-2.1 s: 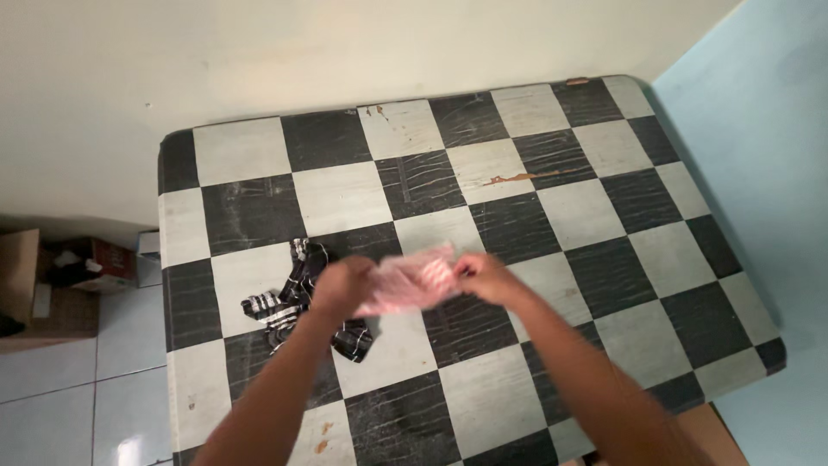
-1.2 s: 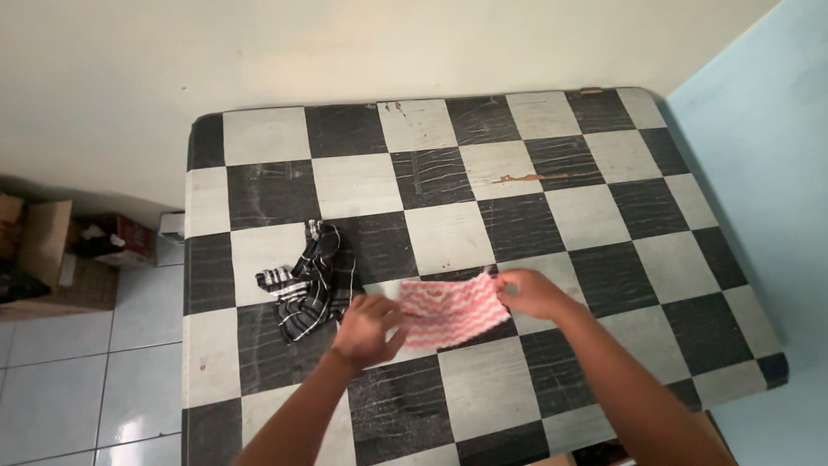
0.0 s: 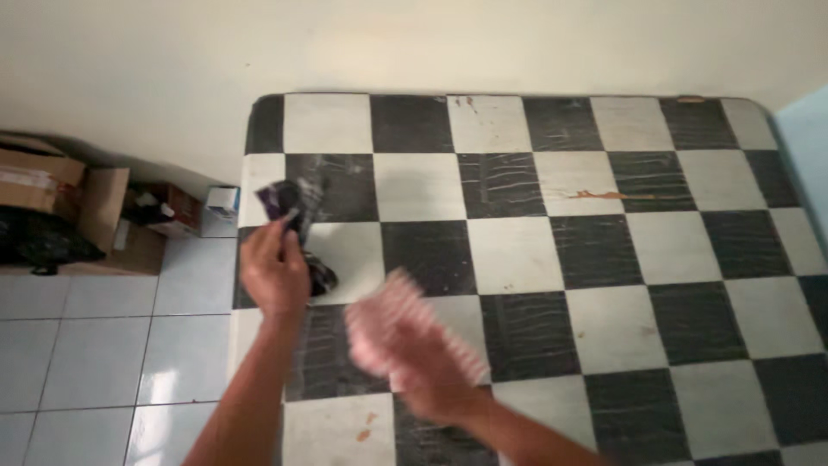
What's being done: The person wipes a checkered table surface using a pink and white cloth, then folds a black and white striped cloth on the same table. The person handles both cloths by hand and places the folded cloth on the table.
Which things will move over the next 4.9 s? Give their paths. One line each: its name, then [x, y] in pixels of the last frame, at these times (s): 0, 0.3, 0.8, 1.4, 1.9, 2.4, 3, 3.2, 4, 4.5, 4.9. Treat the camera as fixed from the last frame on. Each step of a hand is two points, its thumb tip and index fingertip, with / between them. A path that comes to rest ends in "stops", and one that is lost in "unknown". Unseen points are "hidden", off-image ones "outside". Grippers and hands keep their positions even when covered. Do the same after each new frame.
pink and white zigzag cloth: [404, 330] [319, 267] [398, 155] [560, 301] [727, 403] [658, 335] [317, 265] [268, 350] [694, 437] [368, 366] [545, 334]
black and white striped cloth: [298, 227] [186, 158] [316, 69] [672, 204] [747, 406] [406, 347] [166, 358] [167, 359] [422, 424] [492, 359] [548, 337]
left hand: [289, 235]/[280, 223] [208, 187]/[198, 170] [309, 124]/[308, 110] [494, 202]/[506, 189] [523, 276]/[538, 270] [344, 265]/[355, 257] [179, 304]/[187, 290] [174, 310]/[183, 297] [350, 295]/[361, 287] [385, 262]/[398, 250] [426, 250]/[438, 239]
right hand: [388, 389]/[375, 350] [293, 298]/[291, 270] [368, 160]/[384, 140] [529, 300]/[558, 288] [705, 400]/[731, 393] [626, 349]/[643, 325] [316, 289]/[296, 268] [274, 380]/[251, 374] outside/[698, 444] [331, 388]/[340, 346] [520, 309]/[553, 291]

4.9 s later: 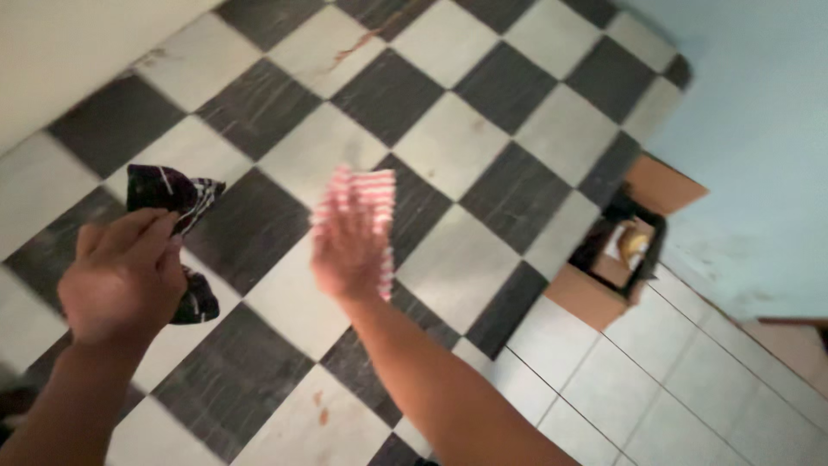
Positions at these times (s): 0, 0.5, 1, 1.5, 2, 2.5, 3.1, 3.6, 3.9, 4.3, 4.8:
pink and white zigzag cloth: [362, 217] [581, 236] [263, 316] [154, 164] [431, 39] [639, 137] [218, 136] [268, 16] outside outside [695, 40]
black and white striped cloth: [171, 227] [252, 183] [113, 277] [83, 284] [185, 229] [199, 233] [185, 229] [185, 133] [221, 116] [292, 84] [365, 51]
left hand: [168, 244]/[166, 223] [246, 200]/[247, 180] [122, 270]/[115, 261] [106, 275]/[95, 267] [218, 223]/[210, 210] [223, 232]/[208, 227] [227, 204]/[221, 195] [242, 111]/[216, 101] [281, 109]/[244, 92] unknown
right hand: [320, 217]/[337, 177] [553, 236]/[569, 213] [240, 368]/[212, 334] [137, 186]/[90, 144] [411, 47]/[422, 9] [602, 125]/[633, 101] [192, 163]/[168, 135] [235, 29]/[228, 3] outside outside [670, 36]/[704, 11]

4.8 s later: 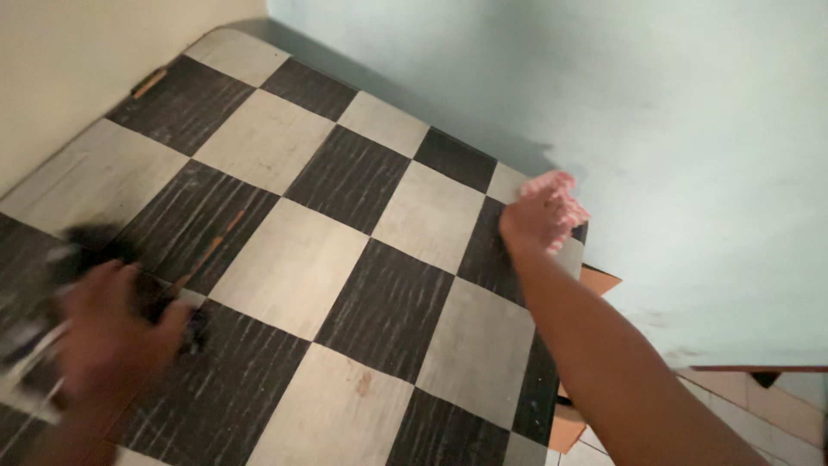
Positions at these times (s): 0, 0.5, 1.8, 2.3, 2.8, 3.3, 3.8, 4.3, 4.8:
pink and white zigzag cloth: [552, 207] [298, 159] [577, 306] [401, 273] outside outside outside outside outside
black and white striped cloth: [103, 291] [197, 260] [217, 296] outside outside hidden hidden hidden hidden
left hand: [180, 310]/[127, 269] [268, 278]/[237, 233] [260, 335]/[241, 292] outside outside unknown
right hand: [527, 202]/[555, 178] [275, 172]/[266, 147] [571, 273]/[578, 275] [373, 297]/[360, 263] outside outside outside outside outside

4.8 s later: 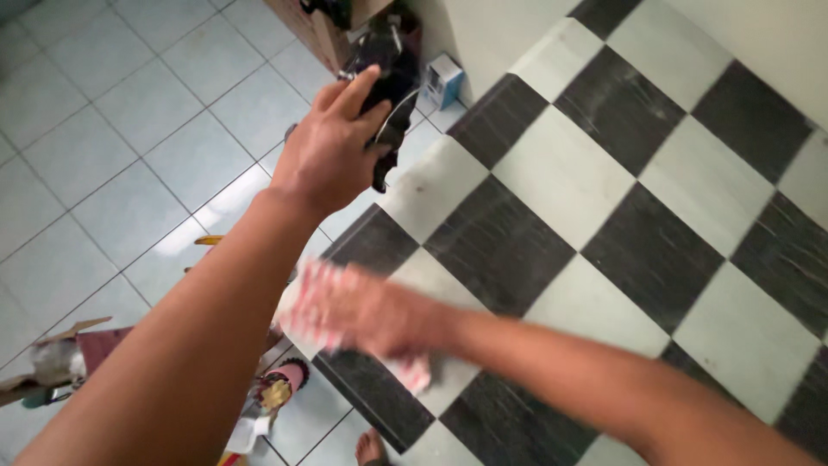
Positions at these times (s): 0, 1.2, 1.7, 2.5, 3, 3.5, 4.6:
pink and white zigzag cloth: [343, 315] [592, 198] [392, 400] outside outside outside outside
black and white striped cloth: [386, 104] [440, 155] [437, 170] [668, 390] outside outside [737, 363]
left hand: [385, 150]/[390, 107] [451, 210]/[464, 161] [450, 217]/[456, 161] [634, 405]/[665, 371] outside outside [668, 385]/[722, 362]
right hand: [346, 336]/[307, 324] [563, 210]/[549, 167] [398, 438]/[382, 410] outside outside outside outside

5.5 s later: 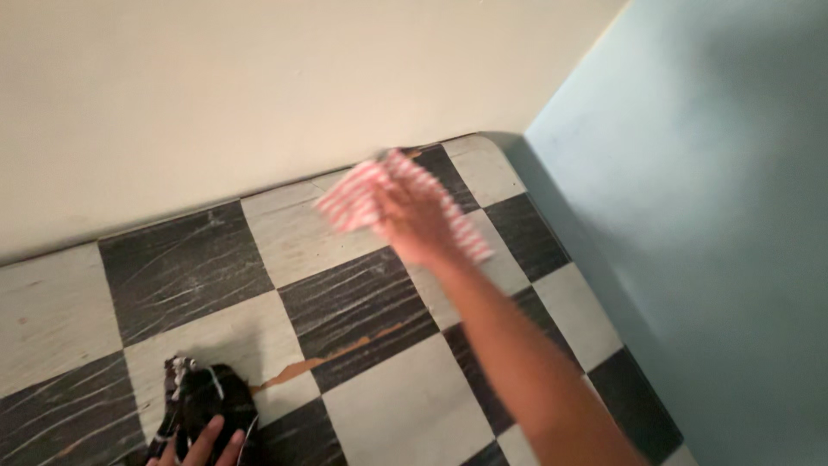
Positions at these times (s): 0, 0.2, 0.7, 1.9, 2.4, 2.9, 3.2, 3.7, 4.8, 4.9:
pink and white zigzag cloth: [399, 205] [487, 173] [394, 250] [408, 236] [115, 257] outside outside outside outside outside
black and white striped cloth: [204, 421] [202, 425] [189, 464] outside outside outside stops
left hand: [232, 450]/[238, 431] [236, 452]/[233, 435] outside/[256, 416] outside outside outside unknown
right hand: [375, 204]/[367, 176] [466, 179]/[475, 149] [380, 254]/[382, 220] [366, 222]/[370, 219] [20, 244]/[62, 197] outside outside unknown

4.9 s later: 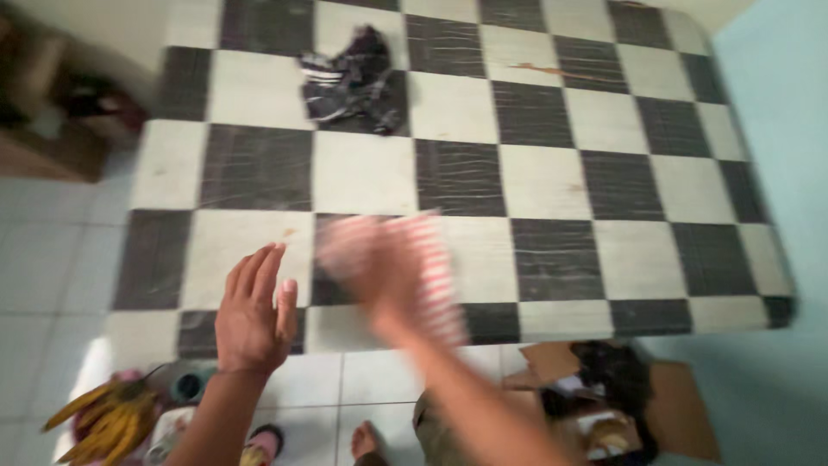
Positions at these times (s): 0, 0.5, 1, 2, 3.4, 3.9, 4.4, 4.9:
pink and white zigzag cloth: [399, 269] [497, 218] [780, 264] [630, 125] [691, 71] [697, 149] [433, 146] [398, 127]
left hand: [290, 282]/[279, 248] [472, 246]/[468, 207] [654, 275]/[659, 238] [527, 138]/[528, 108] [458, 157]/[436, 113] [492, 116]/[475, 72] [227, 138]/[213, 128] [167, 186]/[160, 224]
right hand: [342, 268]/[342, 247] [463, 220]/[468, 186] [788, 259]/[777, 263] [614, 113]/[605, 101] [667, 57]/[668, 66] [682, 142]/[689, 147] [406, 163]/[412, 126] [328, 148]/[323, 113]

